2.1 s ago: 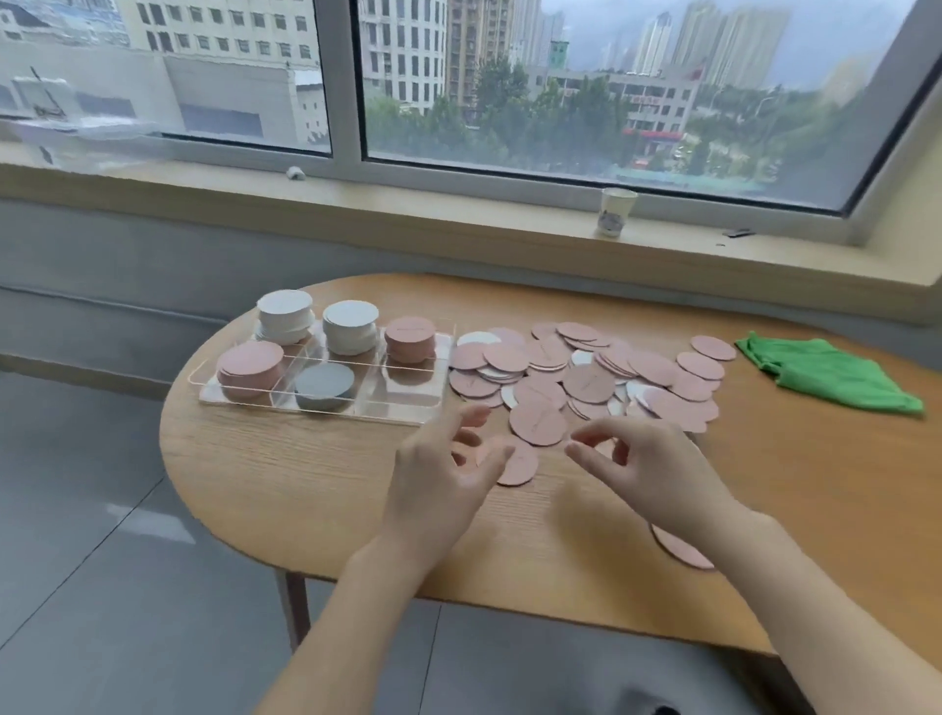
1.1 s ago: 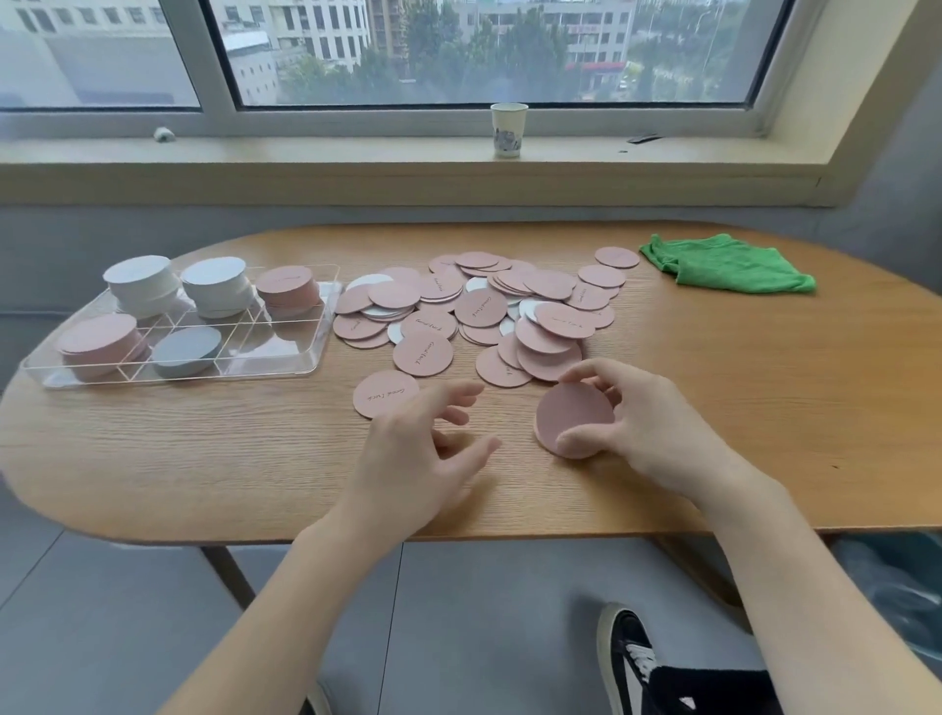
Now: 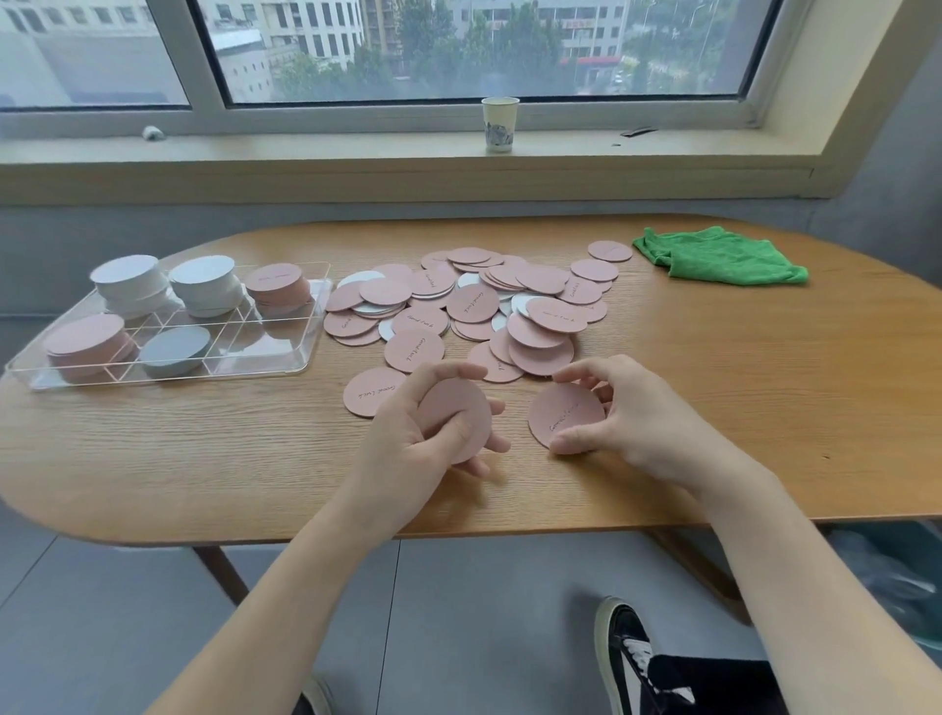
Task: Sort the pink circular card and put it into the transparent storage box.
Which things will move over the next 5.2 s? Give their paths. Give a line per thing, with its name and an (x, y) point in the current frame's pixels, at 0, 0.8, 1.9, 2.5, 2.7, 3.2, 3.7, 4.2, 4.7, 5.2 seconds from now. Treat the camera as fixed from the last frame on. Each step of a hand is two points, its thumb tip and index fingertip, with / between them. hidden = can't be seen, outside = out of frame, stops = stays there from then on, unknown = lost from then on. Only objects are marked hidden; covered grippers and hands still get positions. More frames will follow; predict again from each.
stack of pink round cards: hidden (397, 434) (282, 419) (271, 409) (286, 414) (299, 427) (298, 425) (284, 423) (314, 420) (412, 409)
pink round card: (567, 417) (403, 435) hidden hidden hidden hidden hidden hidden hidden hidden
pink round card: (374, 392) (374, 392) (382, 392) (335, 391) (310, 423) hidden hidden hidden hidden hidden
pink round card: (414, 349) (414, 349) (414, 349) (414, 349) (414, 349) (414, 349) (416, 347) (324, 409) hidden hidden
left hand: (465, 416)/(480, 374) (429, 429)/(427, 378) (334, 421)/(309, 385) (330, 402)/(304, 369) (340, 407)/(316, 367) (319, 401)/(323, 381) (344, 417)/(328, 384) (330, 400)/(319, 374) (330, 390)/(339, 372) (439, 390)/(436, 368)
right hand: (550, 448)/(551, 383) (415, 402)/(429, 397) (380, 371)/(378, 360) (350, 363)/(352, 357) (311, 391)/(328, 381) (412, 335)/(427, 337) (410, 351)/(416, 321) (347, 397)/(359, 382) (407, 345)/(426, 344) (543, 324)/(571, 319)

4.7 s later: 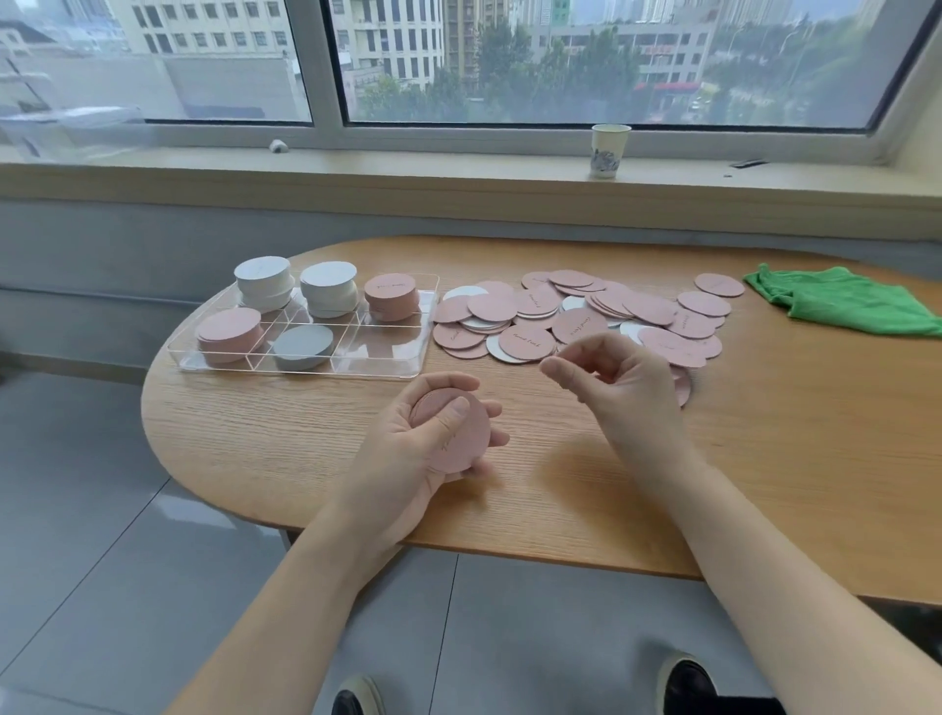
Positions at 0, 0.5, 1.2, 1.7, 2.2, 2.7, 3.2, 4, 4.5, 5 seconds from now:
stack of pink round cards: (449, 429) (543, 430) (545, 424) (551, 432) stops
pink round card: (673, 348) (671, 348) (586, 411) hidden hidden hidden hidden hidden hidden hidden
pink round card: hidden hidden (681, 338) (681, 338) (666, 338) (689, 328) (591, 418) hidden hidden hidden
left hand: (468, 402)/(474, 385) (573, 414)/(571, 391) (604, 416)/(577, 385) (577, 409)/(575, 389) (593, 419)/(583, 404) (595, 422)/(582, 400) (603, 419)/(576, 390) (574, 425)/(572, 396) stops
right hand: (543, 366)/(559, 366) (663, 356)/(691, 353) (624, 408)/(619, 392) (669, 350)/(676, 348) (650, 346)/(677, 332) (686, 330)/(712, 323) (597, 413)/(607, 407) (640, 379)/(656, 365) (639, 352)/(659, 348) (642, 366)/(667, 340)

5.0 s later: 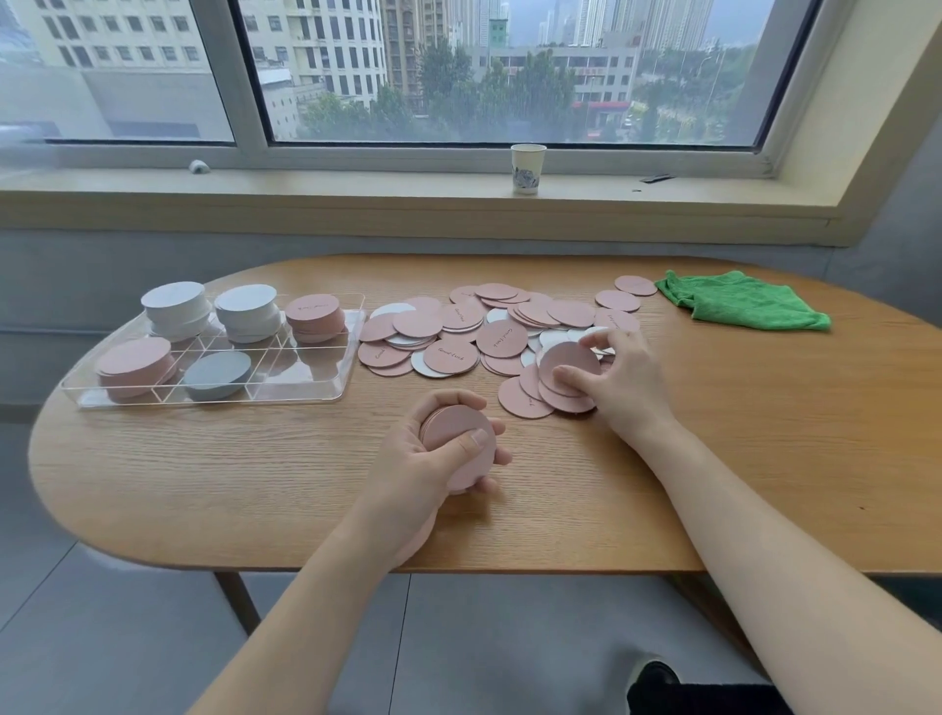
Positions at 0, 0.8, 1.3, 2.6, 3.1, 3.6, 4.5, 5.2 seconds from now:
pink round card: (568, 369) (465, 443) hidden hidden hidden hidden hidden hidden
pink round card: (567, 398) (567, 392) (568, 388) (502, 441) (464, 452) hidden hidden hidden
pair of pink round cards: hidden hidden hidden hidden (528, 392) (528, 392) (526, 402) (513, 412)
left hand: (486, 436)/(481, 408) (487, 420)/(479, 401) (484, 426)/(482, 402) (483, 410)/(478, 395) (484, 423)/(487, 398) (492, 429)/(479, 412) (498, 429)/(479, 408) (491, 434)/(477, 406)
right hand: (555, 373)/(578, 347) (512, 423)/(517, 403) (546, 396)/(590, 360) (508, 426)/(511, 416) (490, 425)/(489, 412) (541, 403)/(552, 392) (509, 414)/(519, 387) (511, 419)/(512, 374)

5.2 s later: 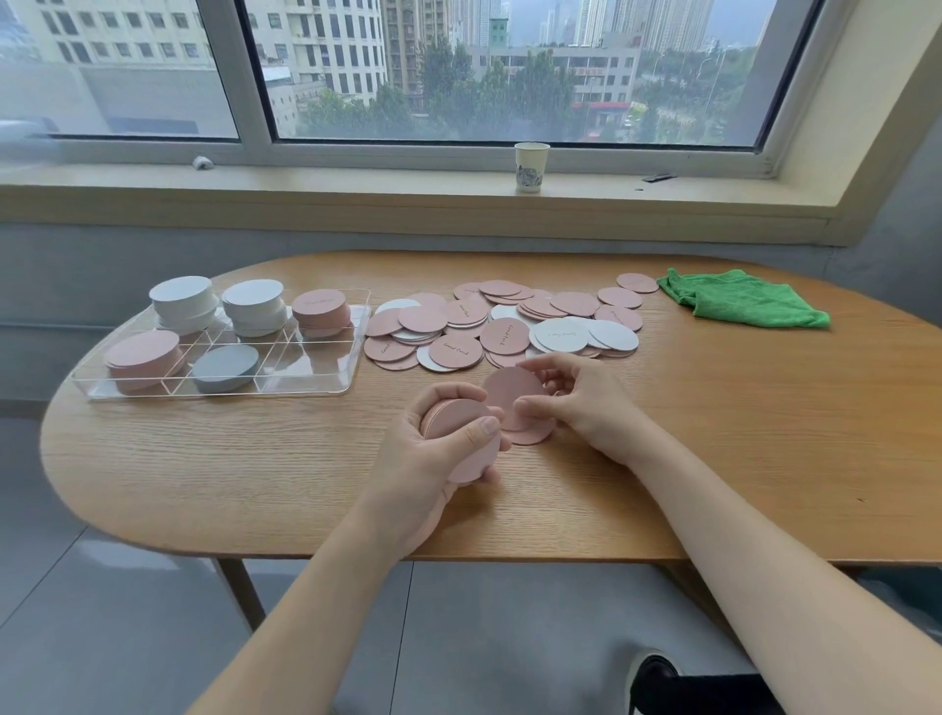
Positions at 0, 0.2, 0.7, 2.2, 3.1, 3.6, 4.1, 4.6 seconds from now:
stack of pink round cards: (461, 439) (457, 438) (454, 433) (402, 423) (383, 419) (383, 418) (404, 420) (417, 421)
pair of pink round cards: (520, 404) (528, 407) (489, 413) hidden hidden hidden hidden hidden
pink round card: (455, 351) (455, 351) (455, 351) (455, 351) (441, 330) (392, 416) hidden hidden
left hand: (499, 425)/(485, 398) (496, 429)/(480, 393) (498, 406)/(477, 385) (434, 416)/(424, 379) (421, 397)/(405, 375) (420, 395)/(402, 373) (431, 407)/(426, 377) (448, 407)/(438, 380)
right hand: (517, 412)/(517, 368) (531, 403)/(533, 376) (502, 409)/(505, 381) (487, 373)/(493, 359) (462, 323)/(459, 316) (408, 389)/(411, 387) (504, 323)/(515, 316) (503, 341)/(512, 312)

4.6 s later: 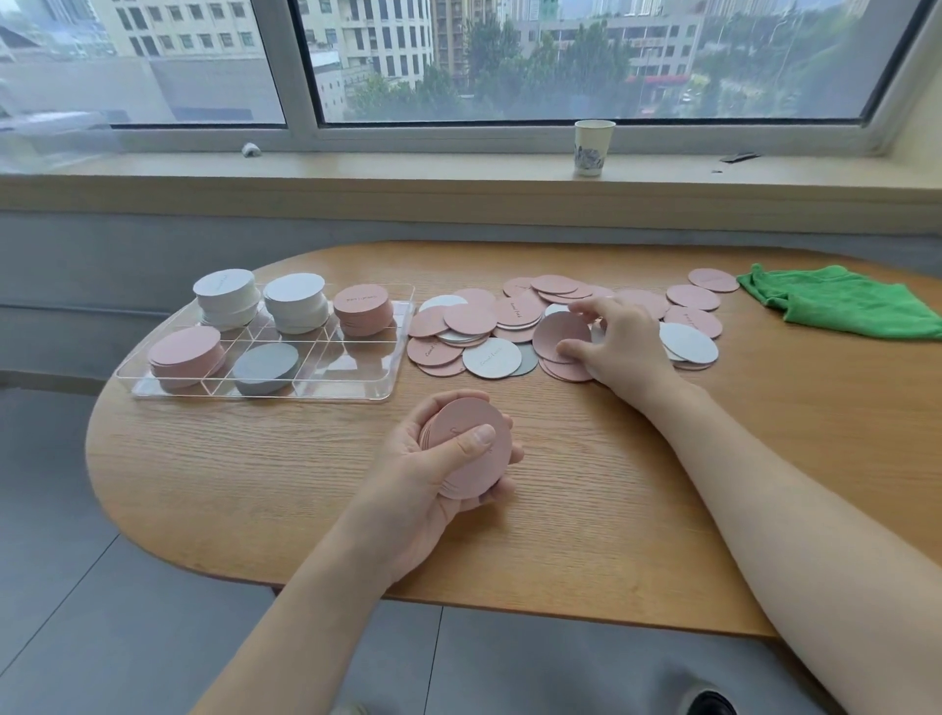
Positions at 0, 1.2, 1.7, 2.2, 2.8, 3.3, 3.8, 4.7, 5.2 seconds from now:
stack of pink round cards: (467, 447) (455, 442) (397, 429) (395, 425) (390, 423) (382, 431) (383, 428) (370, 429) (384, 432)
pink round card: (561, 336) (459, 442) hidden hidden hidden hidden hidden hidden hidden
pink round card: (469, 318) (469, 318) (462, 318) (463, 304) (389, 420) (375, 425) (374, 421) (430, 528) (430, 528)
pink round card: (428, 321) (428, 321) (428, 321) (428, 321) (428, 321) (428, 321) (428, 314) (437, 359) (390, 433)
left hand: (504, 434)/(490, 398) (491, 433)/(477, 394) (422, 421)/(418, 380) (422, 418)/(417, 380) (425, 405)/(409, 377) (415, 417)/(397, 386) (414, 417)/(400, 386) (391, 399)/(391, 384) (408, 410)/(398, 383)
right hand: (559, 347)/(571, 314) (485, 387)/(491, 390) (463, 327)/(481, 309) (473, 294)/(477, 286) (409, 397)/(427, 393) (423, 323)/(447, 302) (443, 305)/(448, 293) (470, 361)/(467, 346) (420, 427)/(431, 409)

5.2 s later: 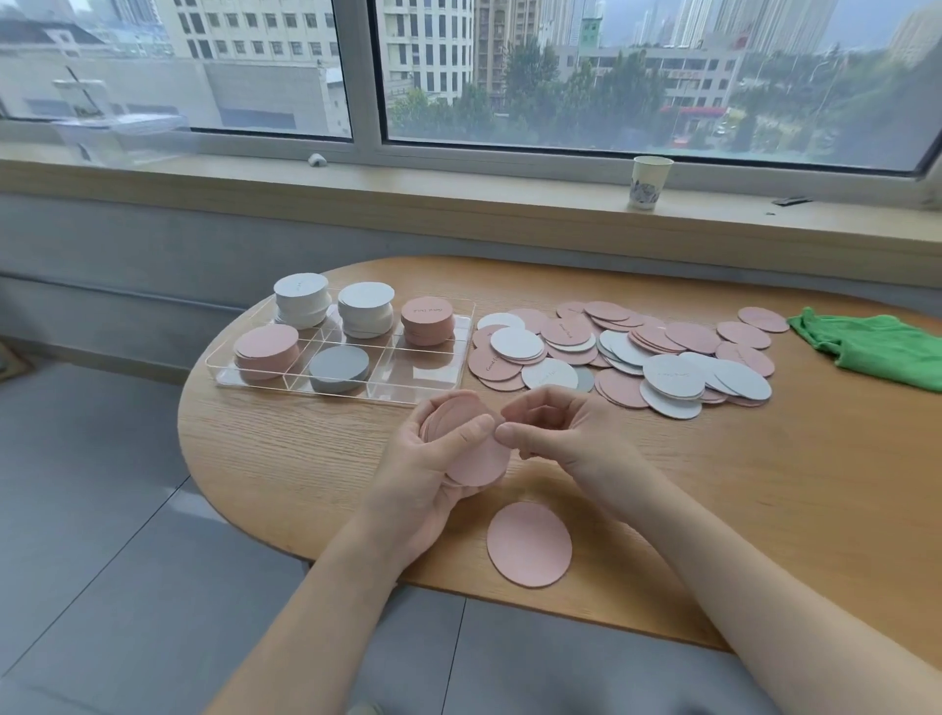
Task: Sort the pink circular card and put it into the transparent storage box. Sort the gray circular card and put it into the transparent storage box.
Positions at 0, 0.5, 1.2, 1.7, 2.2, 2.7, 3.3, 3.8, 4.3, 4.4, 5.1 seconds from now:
stack of pink round cards: (464, 439) (470, 465) (458, 469) (465, 471) (399, 448) (361, 414) (386, 371) (413, 295) (412, 277) stops
pink round card: (528, 543) (533, 552) (525, 473) (468, 469) hidden hidden hidden hidden hidden hidden hidden
left hand: (492, 421)/(475, 395) (492, 444)/(483, 405) (480, 432)/(472, 406) (490, 451)/(484, 406) (420, 423)/(421, 381) (368, 412)/(355, 384) (388, 375)/(378, 352) (392, 331)/(374, 313) (414, 347)/(393, 330) (418, 351)/(396, 332) (434, 361)/(415, 339)
right hand: (499, 438)/(507, 422) (537, 587)/(527, 504) (540, 458)/(551, 435) (491, 446)/(503, 433) (425, 426)/(420, 424) (382, 470)/(400, 363) (394, 420)/(406, 346) (445, 307)/(448, 304) (434, 282)/(442, 289) (432, 286)/(444, 293) (485, 347)/(494, 333)

